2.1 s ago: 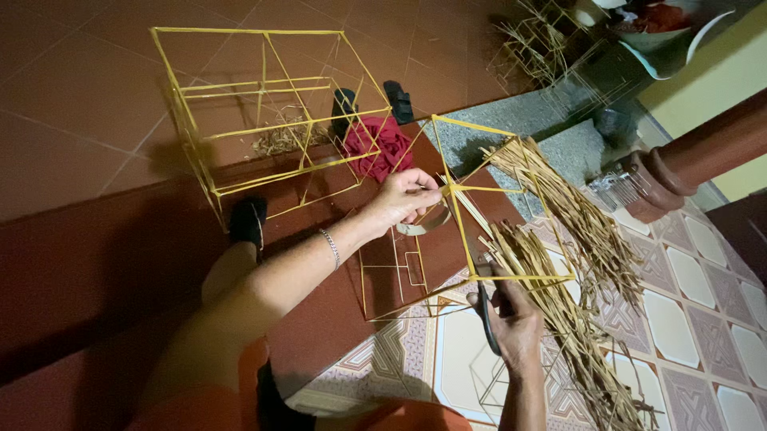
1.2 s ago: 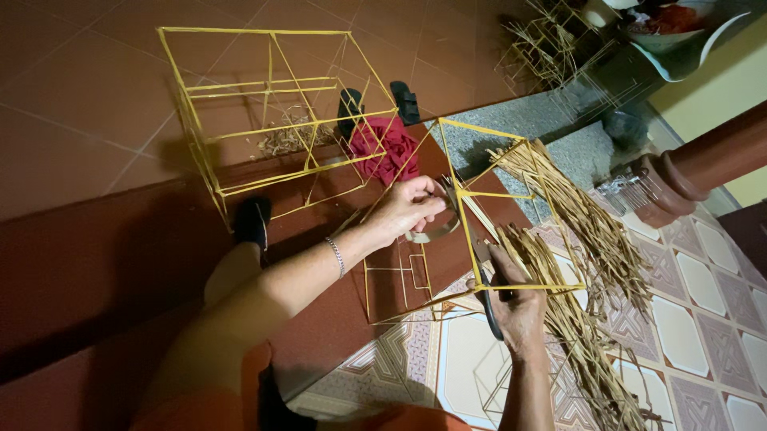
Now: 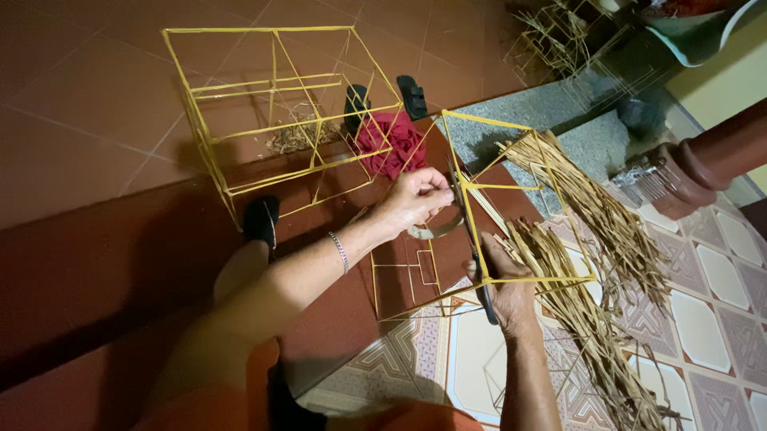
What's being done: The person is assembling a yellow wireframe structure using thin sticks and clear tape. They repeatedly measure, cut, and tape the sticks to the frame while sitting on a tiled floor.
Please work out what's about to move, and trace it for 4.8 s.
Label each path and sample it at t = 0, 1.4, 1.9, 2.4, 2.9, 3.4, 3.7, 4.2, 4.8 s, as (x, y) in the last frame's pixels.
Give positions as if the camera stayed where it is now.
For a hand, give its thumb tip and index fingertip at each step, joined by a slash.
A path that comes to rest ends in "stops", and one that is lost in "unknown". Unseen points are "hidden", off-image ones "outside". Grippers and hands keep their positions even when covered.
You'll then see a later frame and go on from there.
small yellow stick frame: (479, 219) (482, 223) (488, 229) (486, 227) (483, 227) (484, 225) (482, 224) (477, 219) (463, 204)
roll of tape: (436, 218) (418, 223) (416, 219) (419, 226) (422, 238) (420, 234) (421, 231) (387, 210) (397, 255)
black scissors: (475, 254) (516, 404) (464, 373) (449, 369) (464, 352) stops
left hand: (450, 197)/(446, 197) (448, 197)/(444, 198) (448, 206)/(447, 211) (453, 218)/(448, 216) (458, 222)/(452, 219) (457, 210)/(453, 210) (440, 225)/(432, 225) (421, 230)/(425, 226) (423, 330)/(417, 333)
right hand: (468, 261)/(482, 232) (496, 397)/(517, 392) (456, 374)/(474, 370) (449, 368)/(462, 368) (484, 301)/(493, 274) (487, 281)/(487, 269) (487, 279)/(488, 270) (489, 270)/(492, 257) (570, 316)/(555, 309)

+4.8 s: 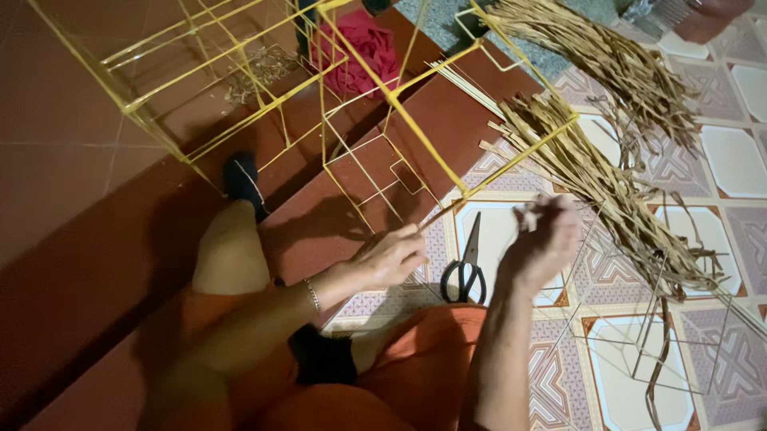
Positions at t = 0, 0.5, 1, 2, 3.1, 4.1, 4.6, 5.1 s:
small yellow stick frame: (434, 110) (435, 135) (433, 129) (420, 134) (427, 140) (427, 142) (416, 136) (413, 135)
roll of tape: (359, 190) (380, 223) (377, 165) (395, 256) (426, 263) (379, 251) (311, 229) (310, 221)
left hand: (420, 257)/(414, 262) (388, 203)/(388, 206) (382, 117)/(383, 124) (412, 234)/(418, 233) (436, 269)/(452, 247) (401, 255)/(412, 236) (367, 239)/(345, 228) (359, 224)/(345, 212)
right hand: (569, 212)/(553, 207) (438, 246)/(438, 239) (432, 253)/(427, 250) (491, 227)/(501, 216) (478, 249)/(479, 260) (477, 246)/(489, 244) stops

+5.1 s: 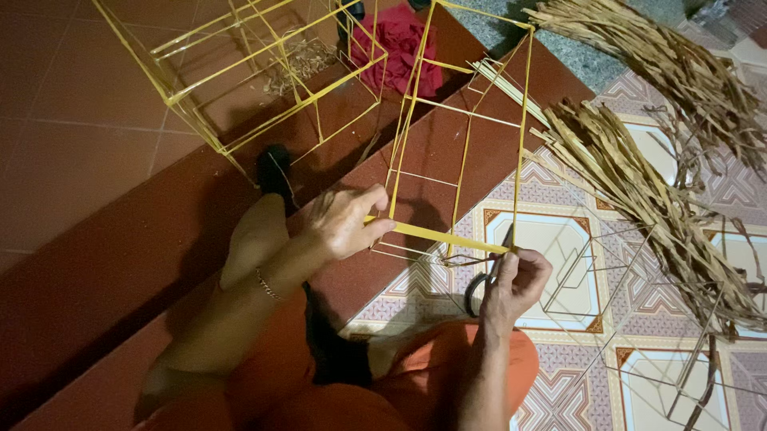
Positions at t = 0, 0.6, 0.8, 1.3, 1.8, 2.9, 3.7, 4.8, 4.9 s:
small yellow stick frame: (455, 134) (457, 132) (457, 130) (435, 124) (442, 115) (435, 119) (437, 116) stops
roll of tape: (339, 215) (357, 215) (353, 213) (371, 234) (375, 229) (373, 226) (378, 225) stops
left hand: (389, 224)/(375, 209) (396, 235)/(388, 225) (389, 229)/(385, 226) (423, 247)/(418, 242) (423, 249)/(415, 246) (423, 245)/(417, 240) (422, 242)/(427, 230) (425, 243)/(425, 239) (424, 242)/(425, 239)
right hand: (510, 255)/(521, 254) (495, 251)/(496, 245) (499, 246)/(498, 237) (524, 234)/(542, 223) (506, 221)/(486, 218) (454, 228)/(449, 215) (447, 231)/(439, 232) (519, 215)/(507, 206) (519, 214)/(508, 206)

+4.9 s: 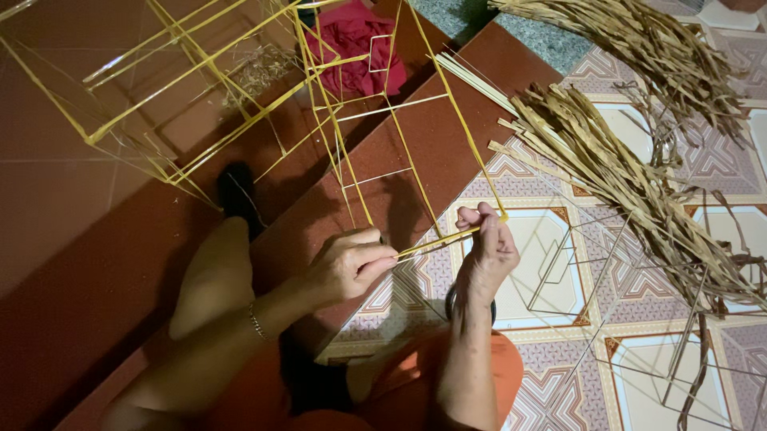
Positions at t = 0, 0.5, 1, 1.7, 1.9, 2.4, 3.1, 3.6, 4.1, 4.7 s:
small yellow stick frame: (395, 123) (396, 125) (398, 123) (403, 133) (396, 132) (398, 130) (390, 139) stops
roll of tape: (343, 247) (341, 246) (339, 244) (348, 240) (348, 232) (342, 240) (341, 235) (334, 242) (337, 243) (328, 248)
black scissors: (463, 296) (463, 296) (463, 296) (463, 296) (467, 289) (463, 294) (403, 417) (358, 403) (377, 369) (395, 331)
left hand: (392, 261)/(393, 257) (390, 263)/(393, 257) (389, 263)/(388, 260) (394, 262)/(391, 258) (393, 251)/(388, 251) (383, 248)/(384, 210) (384, 251)/(377, 249) (379, 250)/(380, 245) (379, 251)/(380, 249) (376, 252)/(372, 254)
right hand: (493, 217)/(481, 208) (504, 227)/(504, 217) (499, 224)/(503, 232) (486, 254)/(497, 250) (464, 289)/(478, 278) (472, 286)/(498, 281) (473, 366)/(444, 363) (478, 394)/(453, 368) (468, 360)/(453, 332) (419, 325)/(410, 321)

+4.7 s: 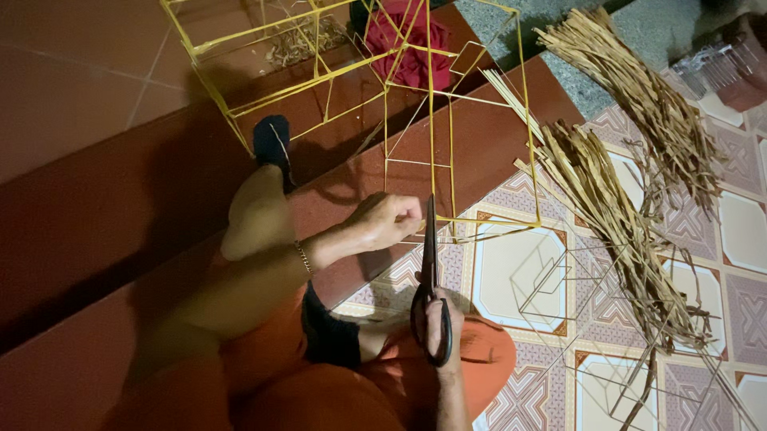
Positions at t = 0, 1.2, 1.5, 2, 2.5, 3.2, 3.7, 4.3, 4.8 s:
small yellow stick frame: (457, 122) (463, 123) (464, 123) (474, 126) (455, 125) (491, 160) (541, 140) (548, 140) (548, 140)
roll of tape: (375, 210) (380, 234) (374, 236) (387, 236) (400, 229) (450, 124) (455, 102) (431, 243) (456, 255)
black scissors: (430, 291) (486, 271) (477, 272) (476, 285) stops
left hand: (418, 222)/(413, 224) (422, 242)/(417, 243) (416, 244)/(414, 240) (428, 247)/(428, 244) (428, 225)/(424, 228) (468, 57)/(467, 67) (490, 27)/(492, 34) (456, 228)/(460, 227) (488, 261)/(497, 260)
right hand: (435, 298)/(423, 295) (478, 272)/(495, 274) (472, 275)/(480, 272) (455, 248)/(478, 231) (456, 247)/(462, 245) (518, 249)/(498, 243) (631, 216)/(593, 210) (639, 203)/(667, 184) (498, 268)/(506, 266)

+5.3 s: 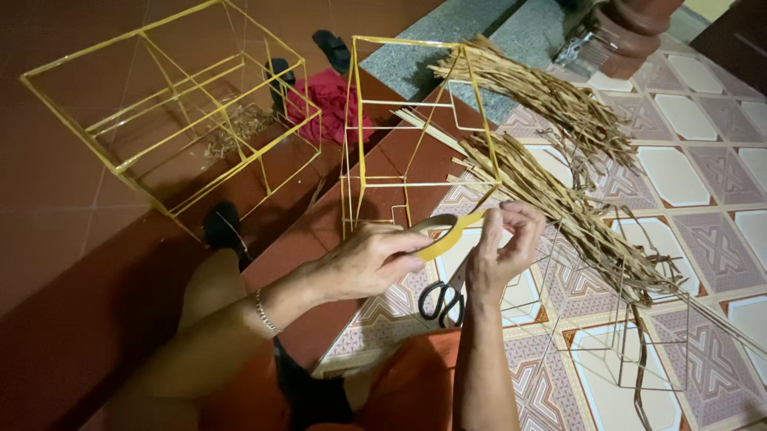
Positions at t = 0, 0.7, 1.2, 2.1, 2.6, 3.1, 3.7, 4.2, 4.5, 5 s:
roll of tape: (429, 238) (423, 225) (368, 209) (324, 181) (324, 180) (328, 181) (343, 192) stops
left hand: (423, 262)/(436, 238) (442, 229)/(450, 218) (397, 203)/(398, 202) (366, 180)/(380, 173) (384, 192)/(360, 194) (376, 196)/(381, 184) (396, 200)/(394, 198) (400, 201)/(397, 196) (403, 209)/(400, 204) (405, 206)/(395, 204)
right hand: (495, 211)/(496, 220) (505, 189)/(526, 188) (502, 188)/(524, 183) (503, 194)/(495, 188) (489, 192)/(490, 189) (493, 183)/(494, 182) (491, 184)/(526, 160) (505, 184)/(499, 167) (507, 180)/(501, 177) (476, 183)/(466, 170)

